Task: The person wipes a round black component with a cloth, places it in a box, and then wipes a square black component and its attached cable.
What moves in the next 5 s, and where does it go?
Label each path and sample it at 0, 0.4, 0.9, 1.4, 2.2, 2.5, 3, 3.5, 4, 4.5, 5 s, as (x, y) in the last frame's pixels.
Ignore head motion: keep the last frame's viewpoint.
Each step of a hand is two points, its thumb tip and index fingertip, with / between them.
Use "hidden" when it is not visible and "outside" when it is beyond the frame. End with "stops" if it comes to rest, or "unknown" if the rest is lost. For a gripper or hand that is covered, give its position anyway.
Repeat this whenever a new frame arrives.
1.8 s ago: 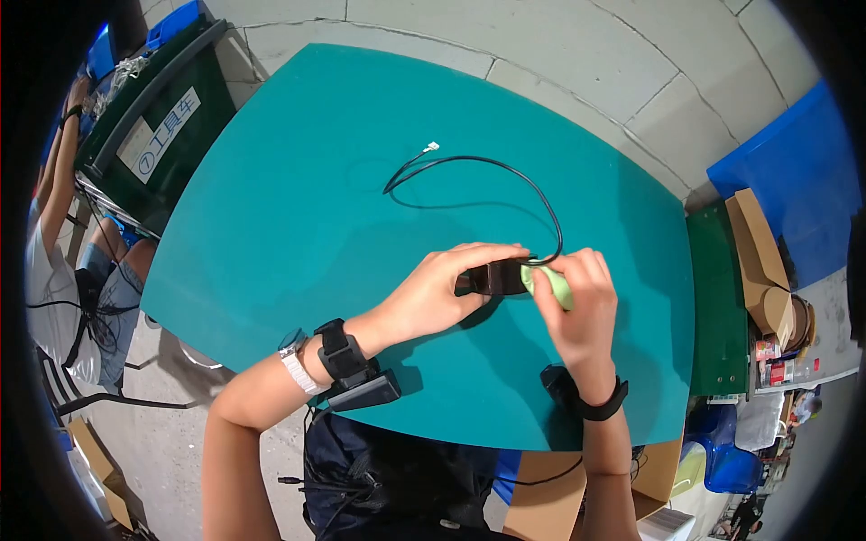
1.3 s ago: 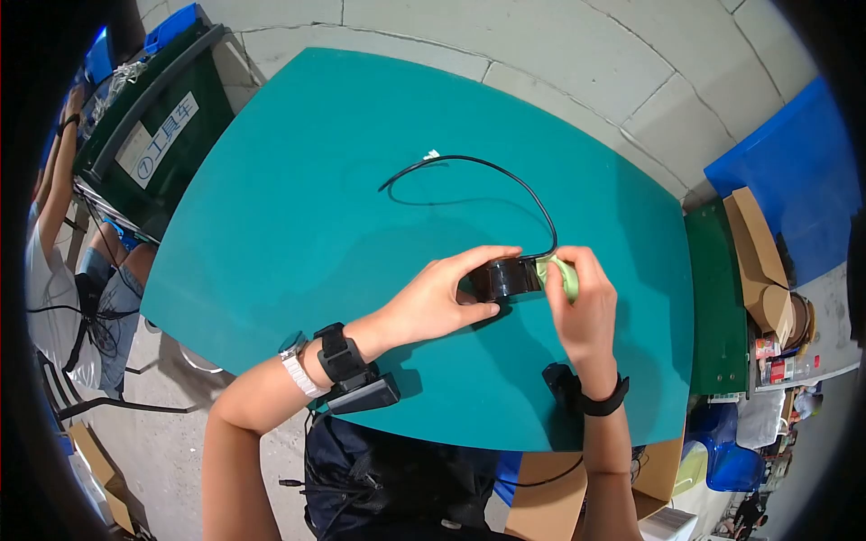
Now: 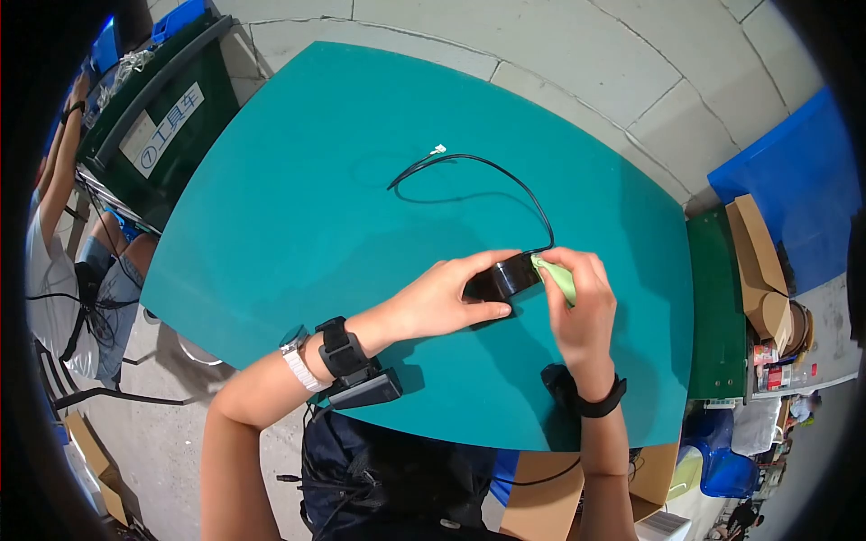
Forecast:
round black component with cable: (505, 279) (511, 262) (513, 255) (500, 254) (512, 250) (512, 256) (518, 278) (516, 275) (519, 278) (521, 280) (522, 301)
light green cloth: (556, 277) (530, 273) (513, 286) (552, 287) (520, 279) (521, 273) (568, 274) (552, 310) (558, 305) (566, 274) (584, 266)
left hand: (509, 308)/(523, 253) (493, 250)/(507, 250) (493, 246)/(503, 234) (467, 221)/(513, 223) (481, 231)/(507, 216) (492, 245)/(512, 234) (513, 290)/(521, 232) (516, 290)/(528, 218) (513, 307)/(524, 217) (519, 307)/(526, 218) (522, 315)/(530, 269)
right hand: (547, 270)/(548, 256) (508, 310)/(503, 287) (496, 325)/(487, 315) (542, 285)/(541, 279) (524, 309)/(508, 289) (523, 312)/(505, 292) (584, 259)/(569, 243) (579, 259)/(542, 267) (590, 254)/(544, 262) (579, 258)/(561, 256) (638, 273)/(635, 253)

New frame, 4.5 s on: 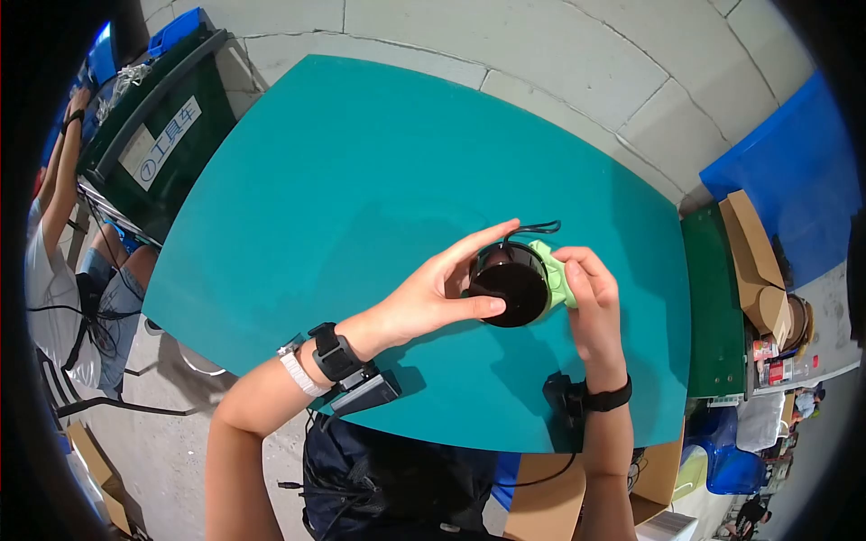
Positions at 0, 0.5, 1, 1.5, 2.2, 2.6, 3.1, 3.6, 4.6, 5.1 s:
round black component with cable: (509, 284) (511, 304) (490, 319) (490, 329) (478, 304) (422, 214) (349, 160) (474, 315) (468, 261) (478, 257)
light green cloth: (555, 277) (570, 268) (520, 282) (520, 291) (531, 276) (538, 254) (543, 259) (546, 262) (552, 268) (569, 270)
left hand: (507, 310)/(513, 224) (510, 318)/(519, 273) (497, 307)/(512, 280) (506, 316)/(521, 295) (486, 286)/(504, 277) (393, 188)/(428, 183) (315, 147)/(341, 130) (483, 293)/(512, 287) (462, 234)/(478, 231) (470, 240)/(480, 229)
right hand: (567, 261)/(549, 259) (625, 273)/(621, 253) (534, 288)/(528, 273) (530, 298)/(527, 287) (539, 280)/(545, 272) (556, 264)/(554, 262) (562, 264)/(560, 270) (500, 316)/(500, 317) (539, 270)/(563, 243) (575, 253)/(568, 250)

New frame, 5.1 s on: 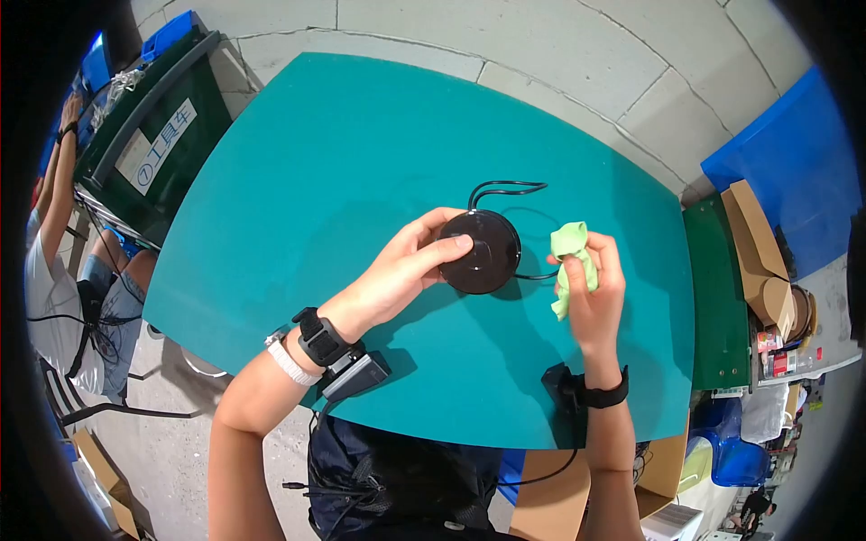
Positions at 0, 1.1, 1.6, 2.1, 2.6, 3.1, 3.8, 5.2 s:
round black component with cable: (478, 252) (490, 254) (502, 253) (504, 252) (496, 253) (496, 291) (705, 443) (594, 445)
light green cloth: (571, 262) (594, 242) stops
left hand: (468, 235)/(479, 223) (468, 252)/(483, 223) (472, 267)/(484, 220) (481, 263)/(490, 225) (483, 260)/(487, 222) (491, 293)/(510, 247) (594, 465)/(632, 436) (576, 442)/(583, 435)
right hand: (576, 246)/(569, 243) (511, 287)/(523, 237) (528, 278)/(520, 238) (532, 273)/(507, 251) (521, 281)/(529, 234) (529, 295)/(506, 277) (703, 459)/(710, 444) (592, 450)/(599, 445)

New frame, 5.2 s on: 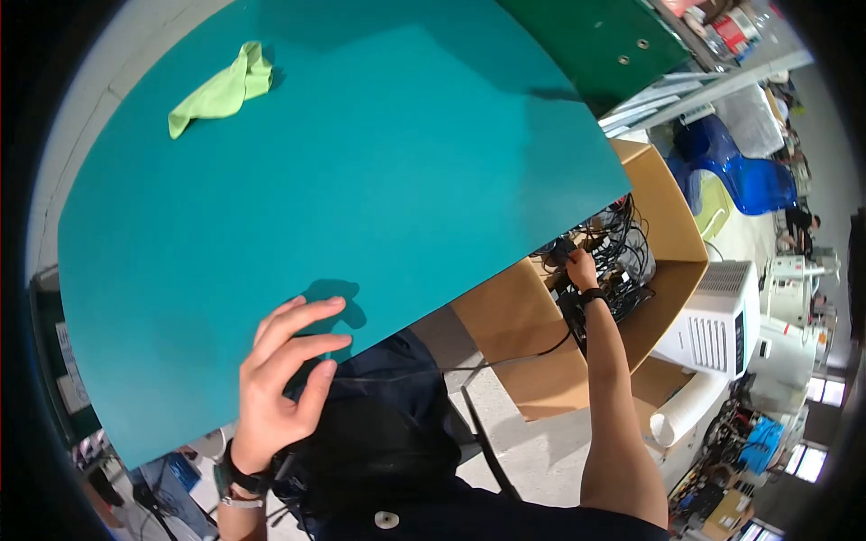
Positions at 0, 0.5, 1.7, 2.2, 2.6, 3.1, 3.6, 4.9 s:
left hand: (329, 362)/(337, 343) (329, 363)/(345, 349) (340, 373)/(354, 364) (340, 373)/(353, 370) (338, 374)/(353, 368) (338, 369)/(349, 366) (337, 367)/(351, 364) (402, 312)/(458, 248)
right hand: (565, 260)/(571, 248) (551, 264)/(572, 247) (541, 249)/(561, 217) (536, 274)/(532, 271) (538, 253)/(559, 220) (577, 242)/(559, 240) (543, 237)/(561, 227) (621, 282)/(651, 273)

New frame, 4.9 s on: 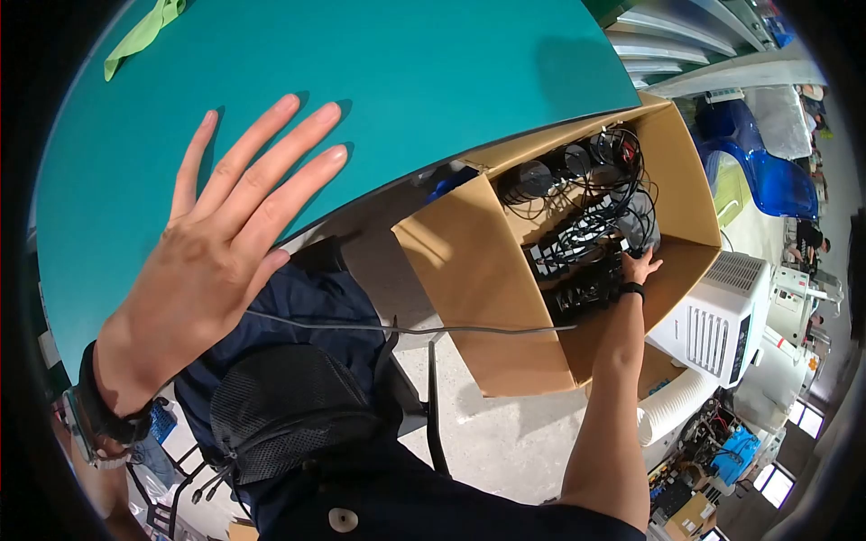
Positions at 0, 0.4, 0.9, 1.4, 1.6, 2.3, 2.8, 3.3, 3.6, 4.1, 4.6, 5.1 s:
bunch of square black components with cables: (585, 292) (585, 292) (564, 329) (571, 441) outside hidden hidden hidden hidden hidden hidden hidden
left hand: (263, 249)/(330, 154) (268, 249)/(332, 156) (286, 234)/(336, 160) (290, 215)/(358, 144) (300, 216)/(354, 147) (68, 324)/(48, 272) unknown
right hand: (619, 250)/(654, 247) (621, 245)/(642, 239) (642, 260)/(650, 264) (726, 305)/(724, 310) (794, 359)/(791, 361) unknown

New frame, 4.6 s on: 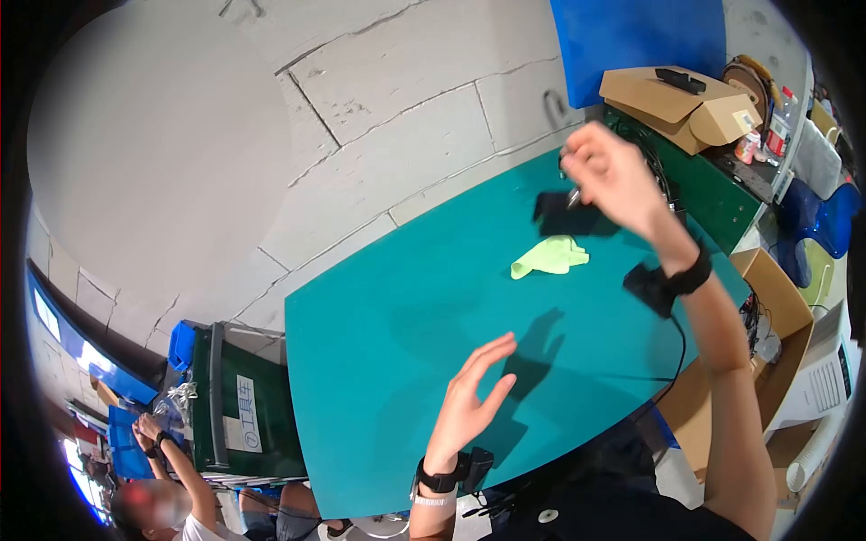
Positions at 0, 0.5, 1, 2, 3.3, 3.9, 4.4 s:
light green cloth: (551, 257) (551, 257) (508, 275) (500, 333) (492, 329) (505, 355) (475, 364)
square black component with cable: (571, 215) (459, 334) (469, 343) (474, 352) (472, 359) (476, 370) (480, 384)
left hand: (510, 380)/(512, 346) (462, 349)/(452, 330) (469, 358)/(459, 338) (470, 367)/(465, 344) (477, 360)/(467, 340) (484, 380)/(462, 359) (497, 387)/(470, 366)
right hand: (567, 161)/(571, 154) (482, 276)/(476, 272) (518, 278)/(511, 273) (487, 312)/(478, 310) (492, 329)/(489, 318) (515, 358)/(508, 347) (496, 376)/(481, 361)

